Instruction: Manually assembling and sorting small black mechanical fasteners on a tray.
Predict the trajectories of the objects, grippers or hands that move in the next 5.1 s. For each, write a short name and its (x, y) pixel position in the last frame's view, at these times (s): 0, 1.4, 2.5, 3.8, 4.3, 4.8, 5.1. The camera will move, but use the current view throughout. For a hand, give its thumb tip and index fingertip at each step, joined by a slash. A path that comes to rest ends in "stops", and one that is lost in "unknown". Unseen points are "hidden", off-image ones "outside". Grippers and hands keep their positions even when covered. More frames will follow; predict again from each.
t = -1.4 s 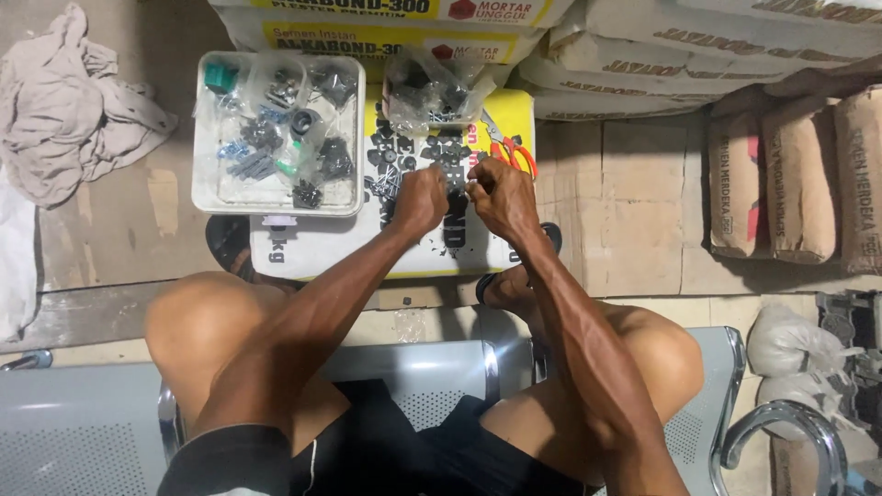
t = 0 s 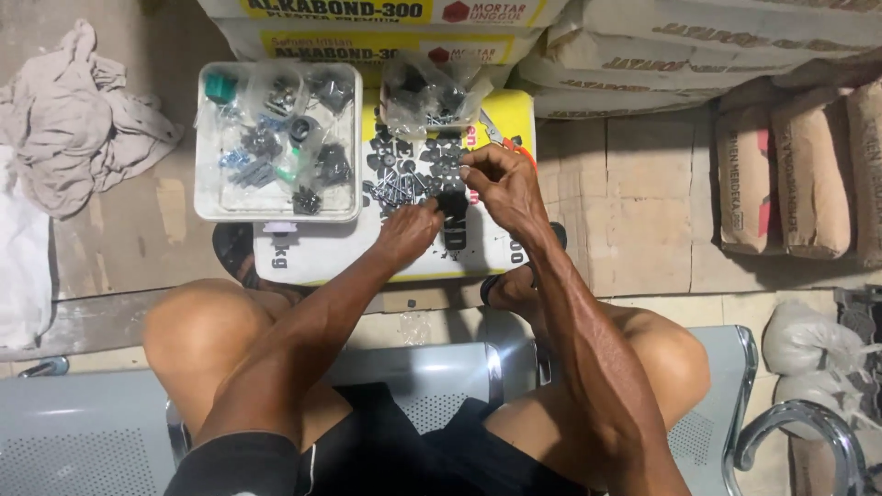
small black fastener: (463, 168) (437, 160) hidden (448, 160) (436, 161) (473, 173) hidden
left hand: (434, 221)/(430, 228) (428, 155)/(433, 149) (405, 166)/(408, 171) (423, 152)/(426, 143) (424, 144)/(425, 139) (448, 174)/(450, 171) (415, 211)/(421, 214)
right hand: (462, 172)/(461, 162) (448, 167)/(437, 153) (428, 192)/(424, 190) (459, 168)/(454, 156) (448, 169)/(441, 155) (476, 186)/(472, 178) (484, 215)/(481, 210)

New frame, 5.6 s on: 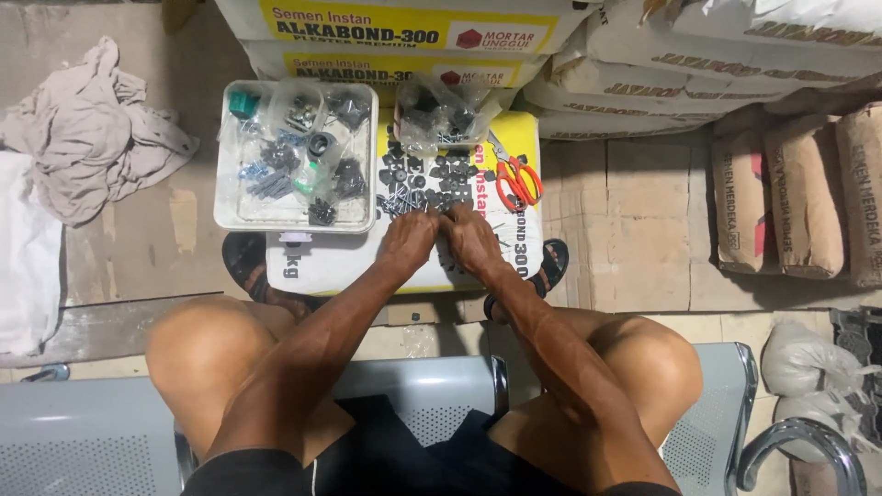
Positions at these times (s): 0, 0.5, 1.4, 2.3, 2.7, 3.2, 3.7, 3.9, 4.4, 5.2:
small black fastener: hidden (449, 204) (456, 170) (455, 169) (463, 168) (477, 192) hidden hidden hidden hidden
left hand: (424, 233)/(427, 228) (432, 222)/(436, 221) (456, 186)/(448, 168) (446, 167)/(448, 161) (451, 180)/(459, 178) (453, 195)/(459, 191) (428, 216)/(428, 215) (428, 214)/(432, 215) (433, 196)/(445, 191) (439, 172)/(443, 173)
right hand: (447, 228)/(445, 230) (451, 207)/(447, 204) (467, 170)/(464, 162) (470, 167)/(460, 165) (464, 174)/(460, 153) (479, 199)/(479, 193) (464, 219)/(465, 213) (458, 216)/(457, 212) (456, 199)/(453, 198) (448, 183)/(452, 176)

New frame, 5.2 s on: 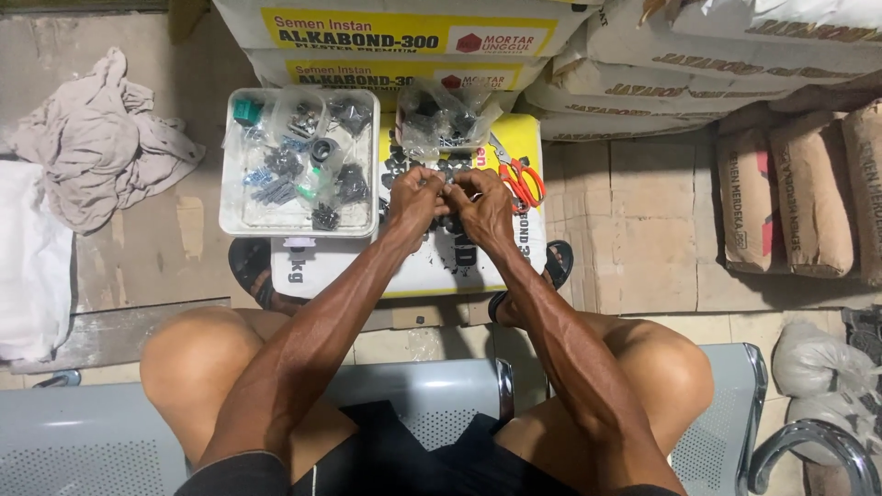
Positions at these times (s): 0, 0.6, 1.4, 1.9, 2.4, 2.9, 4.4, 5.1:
small black fastener: (448, 186) (447, 180) (450, 181) (476, 201) hidden hidden hidden hidden
left hand: (441, 177)/(445, 177) (427, 170)/(427, 160) (441, 180)/(447, 177) (433, 198)/(442, 194) (426, 227)/(428, 228) (427, 214)/(433, 212) (434, 174)/(436, 173) (434, 174)/(430, 168)
right hand: (450, 188)/(455, 181) (449, 189)/(446, 173) (455, 188)/(450, 176) (479, 211)/(474, 206) (457, 219)/(459, 211) (449, 217)/(450, 212) (463, 182)/(468, 173) (447, 191)/(443, 179)

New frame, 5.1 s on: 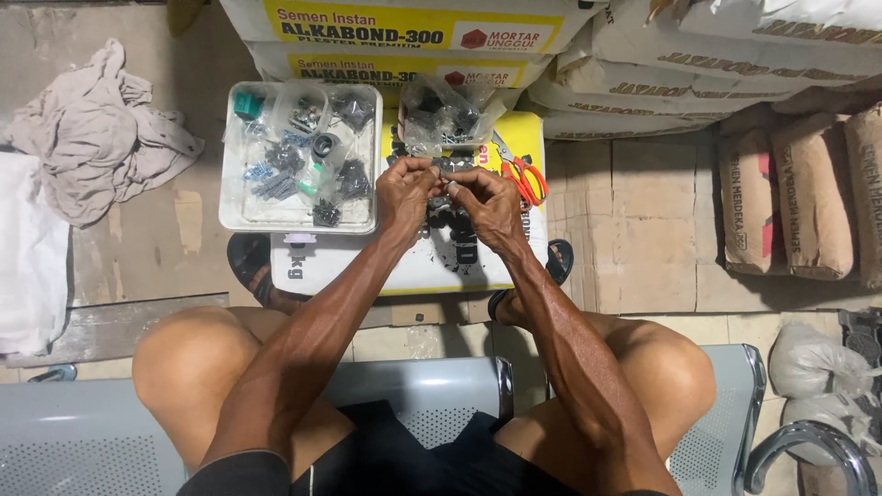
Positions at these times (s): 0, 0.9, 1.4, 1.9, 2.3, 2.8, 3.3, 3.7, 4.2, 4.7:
small black fastener: (445, 182) (489, 213) hidden hidden hidden hidden hidden hidden hidden hidden
small black fastener: hidden hidden hidden hidden (419, 214) (455, 174) (442, 183) (449, 179) (474, 168) (480, 200)
left hand: (436, 170)/(433, 164) (424, 223)/(435, 217) (422, 234)/(424, 233) (430, 206)/(434, 201) (406, 163)/(407, 160) (419, 168)/(421, 163) (428, 167)/(427, 163) (429, 174)/(436, 168) (459, 176)/(468, 174) (437, 247)/(434, 248)
right hand: (450, 187)/(445, 175) (492, 222)/(496, 212) (460, 225)/(457, 222) (440, 202)/(439, 200) (425, 224)/(427, 219) (461, 181)/(456, 171) (451, 186)/(442, 178) (457, 183)/(448, 178) (474, 179)/(472, 159) (480, 205)/(484, 202)

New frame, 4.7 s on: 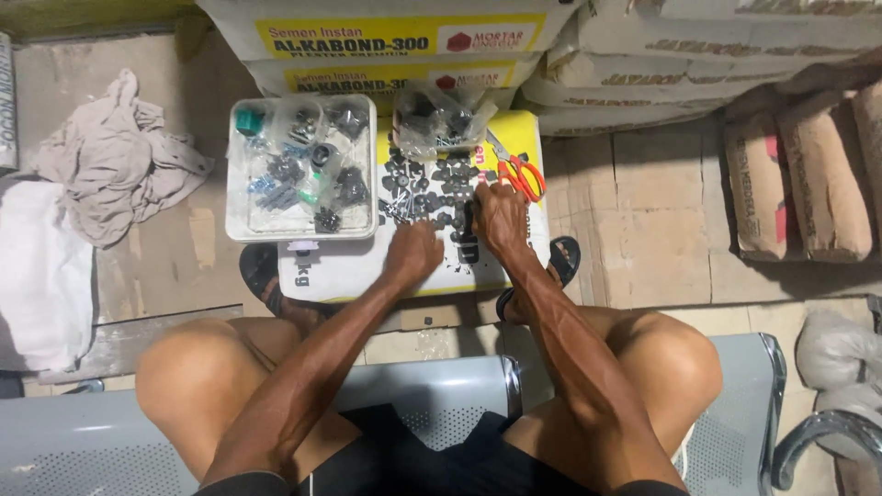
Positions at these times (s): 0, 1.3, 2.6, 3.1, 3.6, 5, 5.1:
small black fastener: hidden (451, 192) (442, 182) (434, 183) (455, 184) hidden hidden
left hand: (437, 250)/(434, 251) (442, 207)/(443, 206) (426, 176)/(423, 172) (418, 173)/(412, 169) (448, 190)/(453, 185) (419, 260)/(420, 256) (414, 245)/(410, 240)
right hand: (477, 206)/(480, 203) (455, 194)/(453, 188) (445, 188)/(442, 173) (442, 189)/(437, 179) (458, 187)/(458, 178) (412, 226)/(410, 221) (418, 218)/(414, 213)

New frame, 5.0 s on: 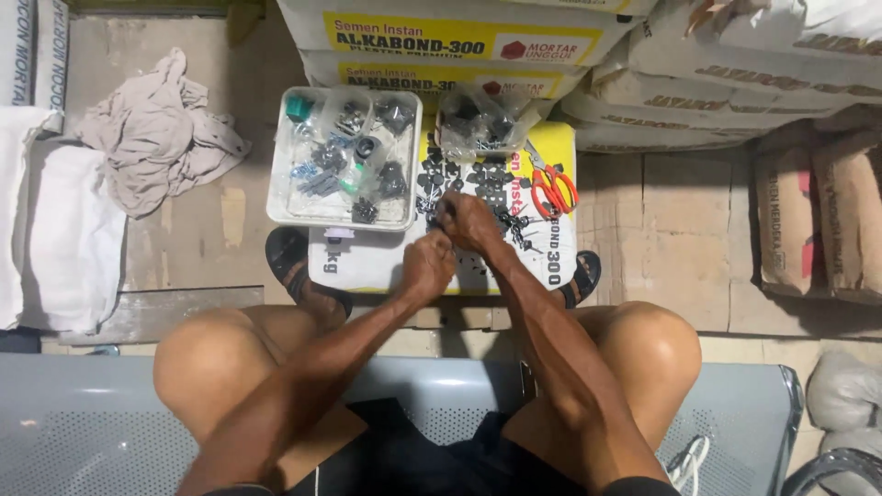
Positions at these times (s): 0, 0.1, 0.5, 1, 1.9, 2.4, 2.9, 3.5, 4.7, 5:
small black fastener: hidden (447, 209) (493, 187) (489, 190) (512, 197) hidden hidden hidden hidden hidden
small black fastener: hidden hidden hidden hidden hidden hidden hidden (517, 167) (492, 170) (487, 173)
left hand: (449, 256)/(450, 252) (446, 240)/(442, 235) (452, 181)/(455, 177) (469, 180)/(466, 175) (483, 205)/(490, 207) (454, 168)/(460, 168) (453, 164)/(459, 166) (469, 225)/(469, 230) (464, 162)/(462, 156) (471, 159)/(467, 155)
right hand: (444, 221)/(443, 217) (452, 214)/(448, 209) (497, 191)/(490, 180) (499, 196)/(491, 183) (512, 202)/(515, 197) (481, 210)/(481, 207) (455, 238)/(452, 223) (518, 172)/(513, 168) (493, 183)/(500, 154) (493, 188)/(491, 171)

